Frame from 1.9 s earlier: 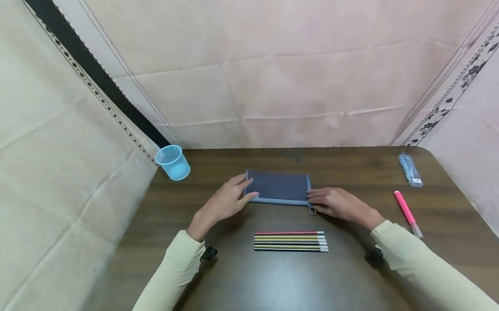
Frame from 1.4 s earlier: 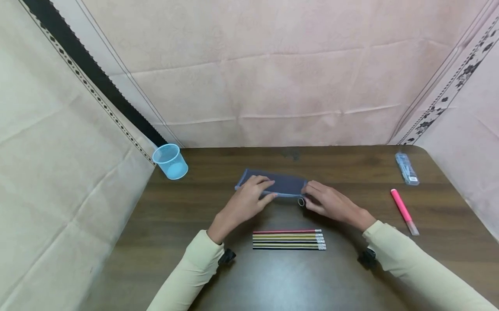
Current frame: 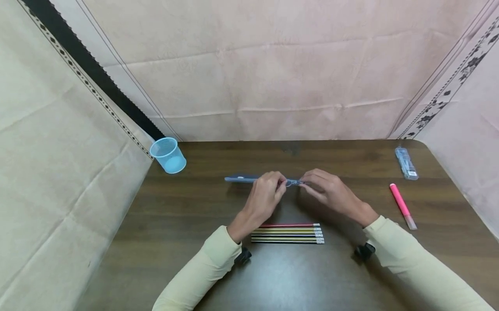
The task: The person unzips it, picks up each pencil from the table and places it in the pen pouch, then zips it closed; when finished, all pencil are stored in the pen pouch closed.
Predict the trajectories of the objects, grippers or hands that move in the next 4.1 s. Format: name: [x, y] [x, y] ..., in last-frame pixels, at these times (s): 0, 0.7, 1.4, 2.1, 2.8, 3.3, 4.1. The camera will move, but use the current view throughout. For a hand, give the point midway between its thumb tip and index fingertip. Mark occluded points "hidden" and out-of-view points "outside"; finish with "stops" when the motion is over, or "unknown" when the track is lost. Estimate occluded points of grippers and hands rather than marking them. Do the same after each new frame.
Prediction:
blue mesh pen pouch: [263, 180] [280, 177] [281, 177] [282, 179] [281, 174] stops
left hand: [284, 184] [236, 180] [252, 186] [258, 177] stops
right hand: [299, 187] [317, 184] [316, 185] [312, 182] [292, 220] [290, 223] [283, 219]

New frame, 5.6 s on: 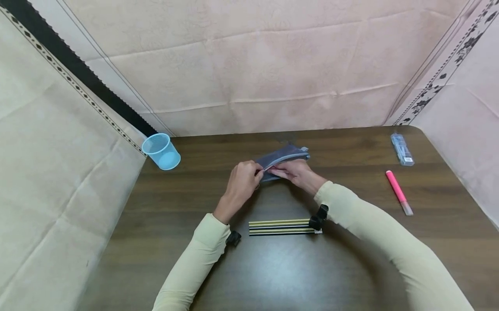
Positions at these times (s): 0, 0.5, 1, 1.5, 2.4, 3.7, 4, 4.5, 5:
yellow striped pencil: [283, 221] [283, 221] [283, 221] [283, 221] [282, 222] [283, 200] [295, 198] [275, 170] [271, 166]
right hand: [273, 164] [270, 162] [273, 193] [281, 218] [280, 219] [283, 202] [287, 194] [277, 167] [272, 161]

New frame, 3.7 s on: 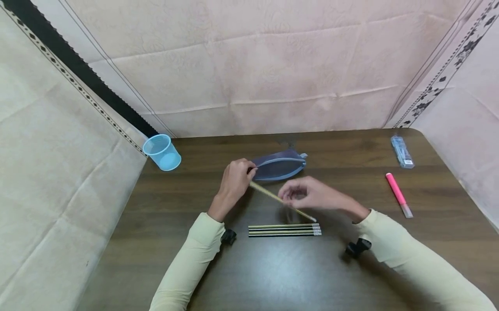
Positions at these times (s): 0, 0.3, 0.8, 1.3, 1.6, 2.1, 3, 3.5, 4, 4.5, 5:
yellow striped pencil: [282, 201] [294, 199] [275, 172] [271, 167] hidden hidden hidden hidden hidden hidden hidden
yellow striped pencil: [284, 225] [284, 225] [284, 225] [284, 225] [284, 225] [284, 225] [281, 224] [279, 213] [286, 190] [271, 172] [267, 167]
right hand: [282, 203] [286, 195] [276, 169] [272, 162] [270, 163] [270, 204] [281, 224] [281, 215] [281, 186] [273, 167] [271, 164]

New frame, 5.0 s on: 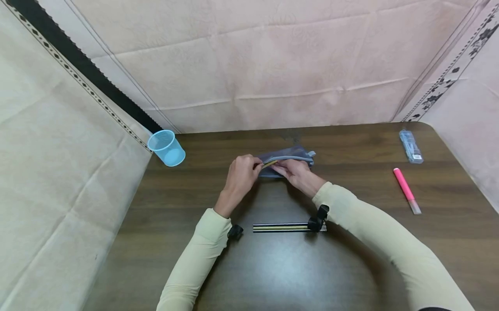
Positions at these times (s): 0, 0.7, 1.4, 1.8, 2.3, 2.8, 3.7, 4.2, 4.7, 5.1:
dark striped pencil: [288, 225] [288, 225] [288, 225] [286, 225] [285, 216] [296, 199] [281, 164] hidden hidden hidden
right hand: [275, 160] [277, 170] [283, 223] [283, 224] [285, 216] [289, 194] [280, 159] [277, 159] [272, 205] [285, 228]

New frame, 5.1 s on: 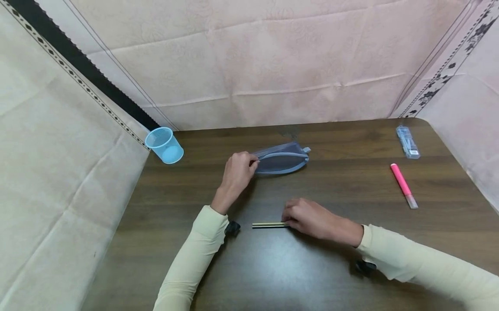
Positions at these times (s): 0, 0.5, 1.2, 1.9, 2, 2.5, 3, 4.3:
yellow striped pencil: [285, 224] [285, 223] [285, 210] [284, 173] [280, 167] [271, 158] hidden hidden
right hand: [283, 224] [284, 223] [285, 211] [283, 166] [281, 162] [275, 153] [273, 154] [287, 229]

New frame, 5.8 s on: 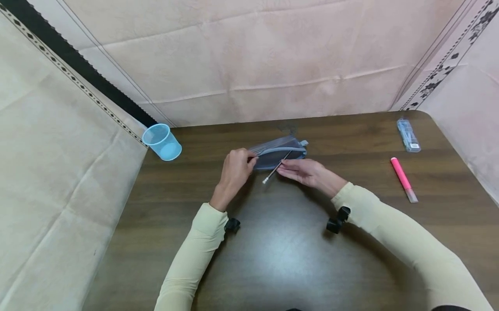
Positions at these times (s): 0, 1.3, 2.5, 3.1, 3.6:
left hand: [256, 157] [258, 159] [248, 173] [249, 166] [249, 167]
right hand: [281, 162] [272, 169] [279, 188] [254, 176] [254, 175]

